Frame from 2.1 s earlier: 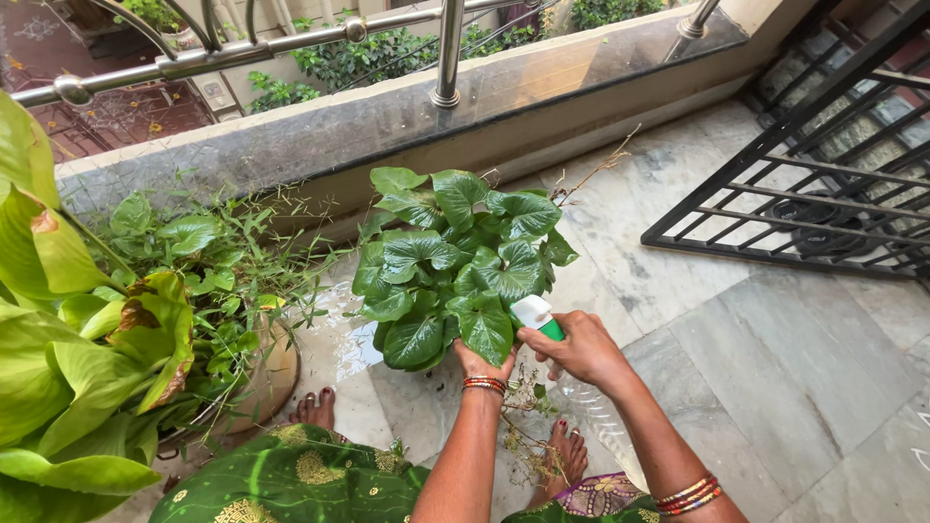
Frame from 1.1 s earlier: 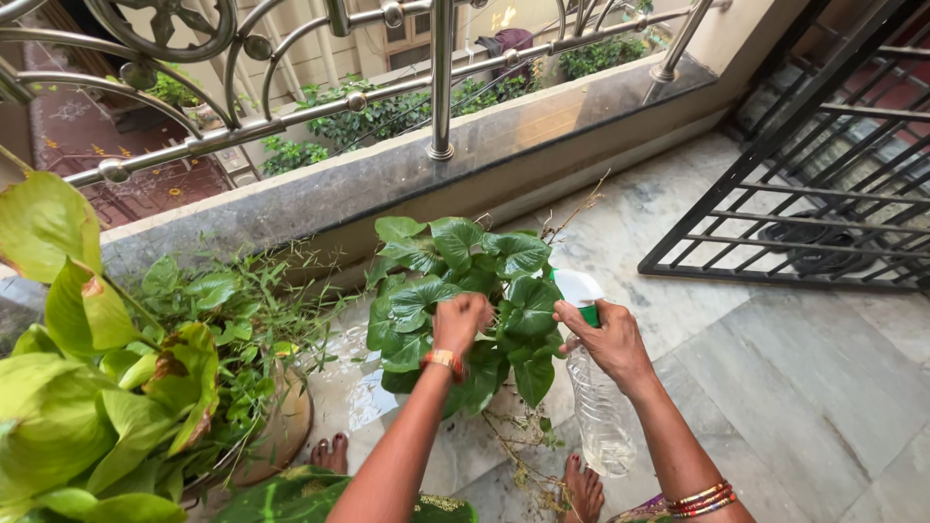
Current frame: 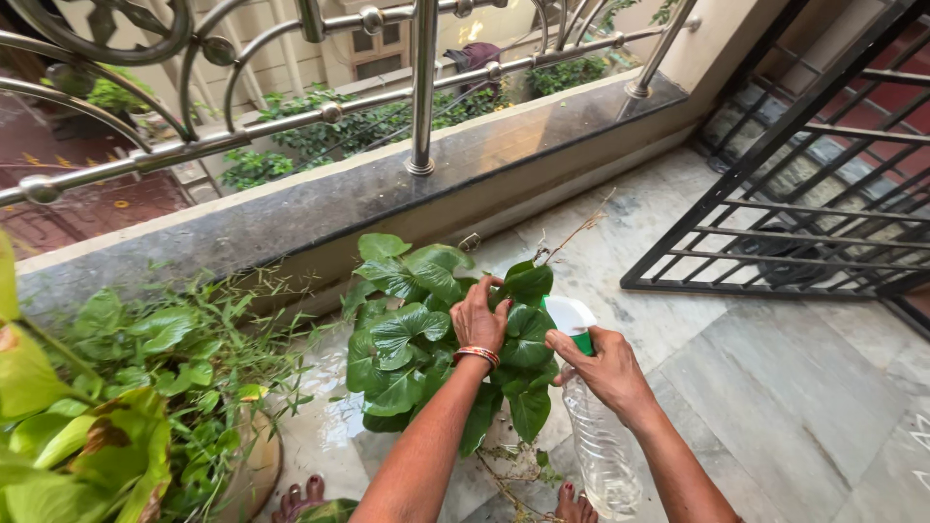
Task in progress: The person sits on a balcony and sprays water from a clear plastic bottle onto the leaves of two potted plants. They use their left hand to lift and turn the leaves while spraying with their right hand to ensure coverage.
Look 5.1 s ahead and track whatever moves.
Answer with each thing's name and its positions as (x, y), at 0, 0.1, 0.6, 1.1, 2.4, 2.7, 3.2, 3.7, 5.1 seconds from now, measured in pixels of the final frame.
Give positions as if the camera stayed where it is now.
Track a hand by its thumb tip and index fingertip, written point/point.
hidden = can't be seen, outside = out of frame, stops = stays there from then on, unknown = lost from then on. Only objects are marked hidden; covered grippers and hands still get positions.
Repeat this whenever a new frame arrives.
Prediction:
clear plastic spray bottle with white and green nozzle: (594, 414) (593, 416) (585, 402) (584, 405) (565, 395) (566, 395) (546, 377) (544, 387) (529, 389)
left hand: (508, 302)/(496, 282) (514, 302)/(505, 287) (517, 309)/(509, 292) (523, 307)/(523, 294) (513, 352)/(511, 294) (508, 356)/(513, 312) (468, 281)/(411, 257) (474, 287)/(432, 254) (481, 288)/(477, 310)
right hand: (551, 336)/(560, 347) (549, 341)/(565, 355) (548, 325)/(555, 333) (535, 328)/(549, 339) (521, 319)/(531, 327) (516, 316)/(527, 322) (508, 310)/(521, 321) (502, 326)/(514, 336) (481, 321)/(499, 327)

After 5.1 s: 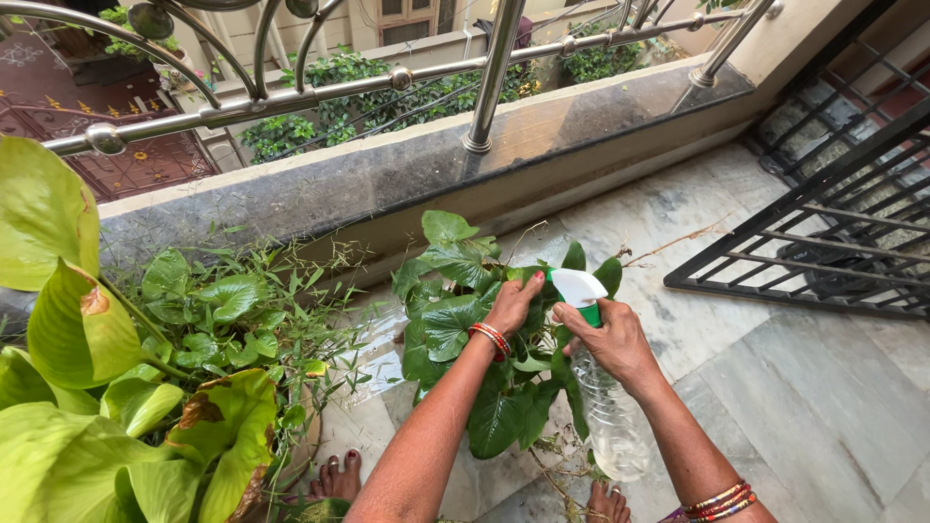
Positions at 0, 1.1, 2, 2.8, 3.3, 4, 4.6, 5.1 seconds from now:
clear plastic spray bottle with white and green nozzle: (602, 385) (583, 394) (580, 391) (560, 392) (588, 395) (586, 391) (548, 387) (588, 397)
left hand: (541, 275)/(533, 297) (452, 253)/(443, 284) (476, 261)/(456, 252) (485, 322)/(482, 320) (419, 264)/(427, 279) (422, 226)/(445, 226) (484, 302)/(487, 288) (473, 317)/(467, 288)
right hand: (558, 311)/(570, 318) (527, 332)/(539, 328) (529, 335)/(544, 341) (502, 331)/(515, 331) (533, 334)/(549, 332) (550, 335)/(547, 334) (497, 326)/(510, 325) (534, 333)/(548, 324)

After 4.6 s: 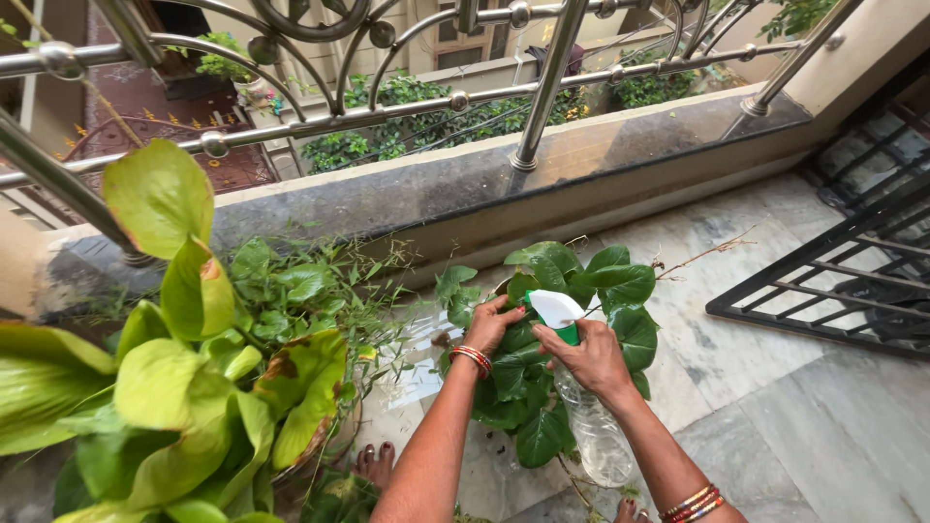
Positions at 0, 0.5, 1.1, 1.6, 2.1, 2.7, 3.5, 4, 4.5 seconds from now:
clear plastic spray bottle with white and green nozzle: (583, 395) (621, 408) (668, 442) outside outside outside outside outside outside
left hand: (523, 313)/(525, 300) (511, 326)/(507, 298) (523, 355)/(525, 331) outside outside outside outside outside outside
right hand: (536, 333)/(548, 334) (571, 342)/(584, 336) (634, 383)/(656, 366) (770, 444)/(772, 392) outside outside outside outside outside

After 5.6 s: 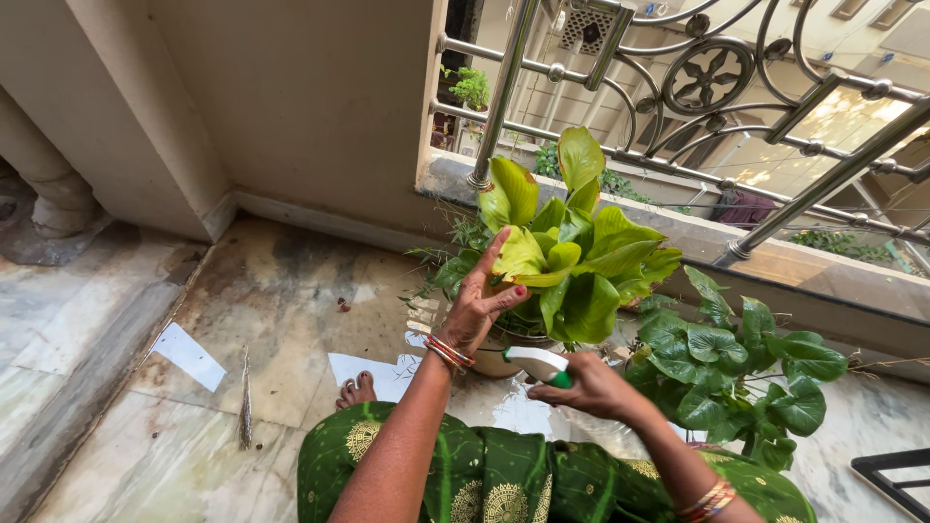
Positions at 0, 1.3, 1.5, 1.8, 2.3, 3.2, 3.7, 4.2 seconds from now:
clear plastic spray bottle with white and green nozzle: (603, 410) (621, 430) (620, 438) (630, 440) (628, 438) (601, 409) (638, 430) (659, 427)
left hand: (523, 295)/(503, 227) (498, 341)/(496, 330) (518, 355)/(518, 336) (525, 356)/(530, 330) (544, 351)/(549, 321) (504, 339)/(502, 325) (533, 349)/(530, 328) (601, 350)/(572, 304)
right hand: (535, 396)/(544, 378) (551, 406)/(562, 385) (544, 412)/(558, 395) (558, 413)/(572, 397) (561, 411)/(572, 394) (530, 377)/(547, 363) (568, 401)/(579, 378) (607, 383)/(616, 357)

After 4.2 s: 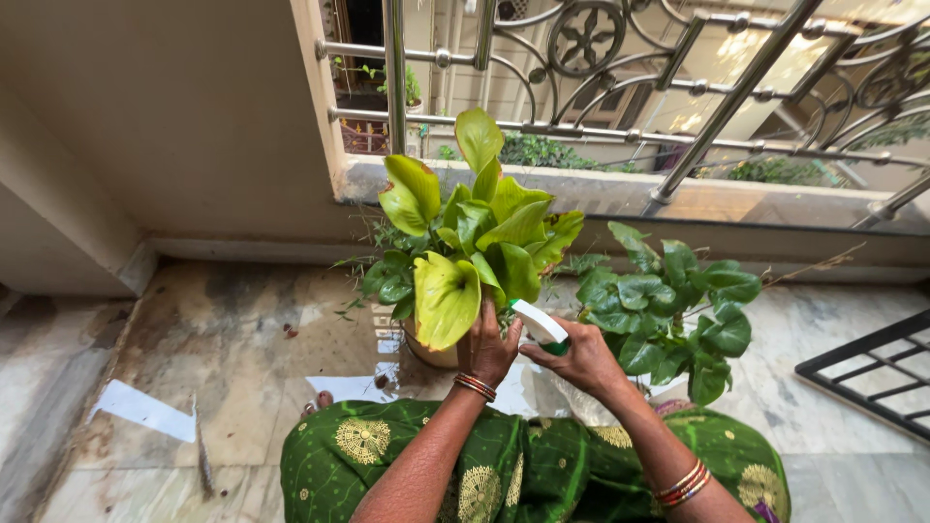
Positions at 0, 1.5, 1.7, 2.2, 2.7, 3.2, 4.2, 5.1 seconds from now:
clear plastic spray bottle with white and green nozzle: (578, 381) (567, 370) (567, 368) (583, 372) (589, 373) (585, 359) (622, 351) (630, 333)
left hand: (522, 320)/(486, 282) (475, 322)/(470, 309) (480, 323)/(479, 311) (511, 347)/(529, 325) (525, 372)/(531, 358) (524, 373)/(539, 346) (501, 329)/(486, 318) (523, 273)/(521, 265)
right hand: (525, 350)/(534, 324) (506, 346)/(517, 337) (504, 342)/(516, 336) (525, 342)/(535, 325) (517, 357)/(528, 335) (508, 345)/(522, 326) (560, 330)/(575, 314) (550, 319)/(560, 295)

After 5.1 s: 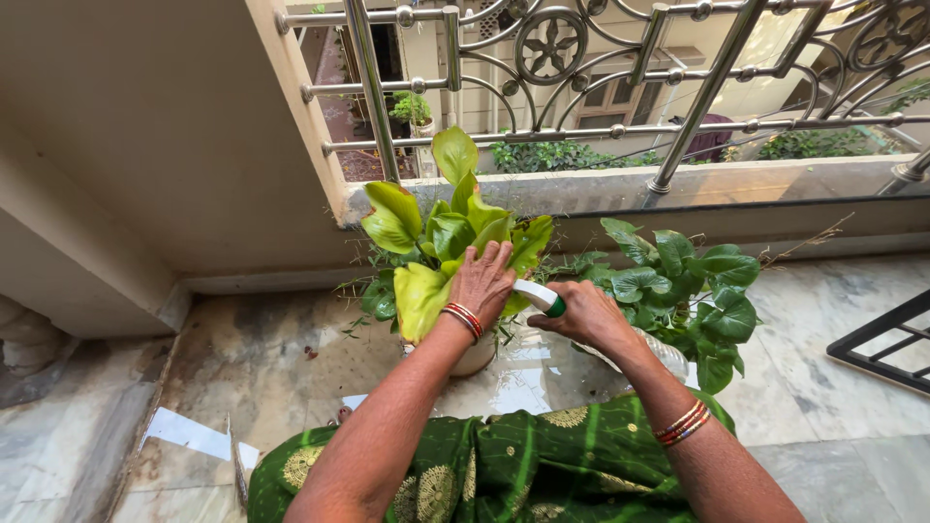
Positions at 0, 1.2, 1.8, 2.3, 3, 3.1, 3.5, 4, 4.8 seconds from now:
clear plastic spray bottle with white and green nozzle: (610, 333) (549, 359) (549, 366) (597, 342) (594, 327) (595, 325) (628, 315) (620, 319) (604, 378)
left hand: (504, 282)/(502, 274) (460, 304)/(442, 326) (466, 307)/(464, 315) (508, 313)/(486, 275) (541, 336)/(535, 298) (542, 340)/(537, 302) (543, 344)/(539, 300) (544, 344)/(539, 302) (530, 351)/(527, 309)
right hand: (529, 325)/(540, 300) (489, 342)/(510, 323) (484, 356)/(498, 331) (549, 316)/(568, 302) (531, 303)/(545, 276) (533, 302)/(544, 278) (550, 317)/(574, 290) (545, 322)/(567, 296) (583, 363)/(564, 334)

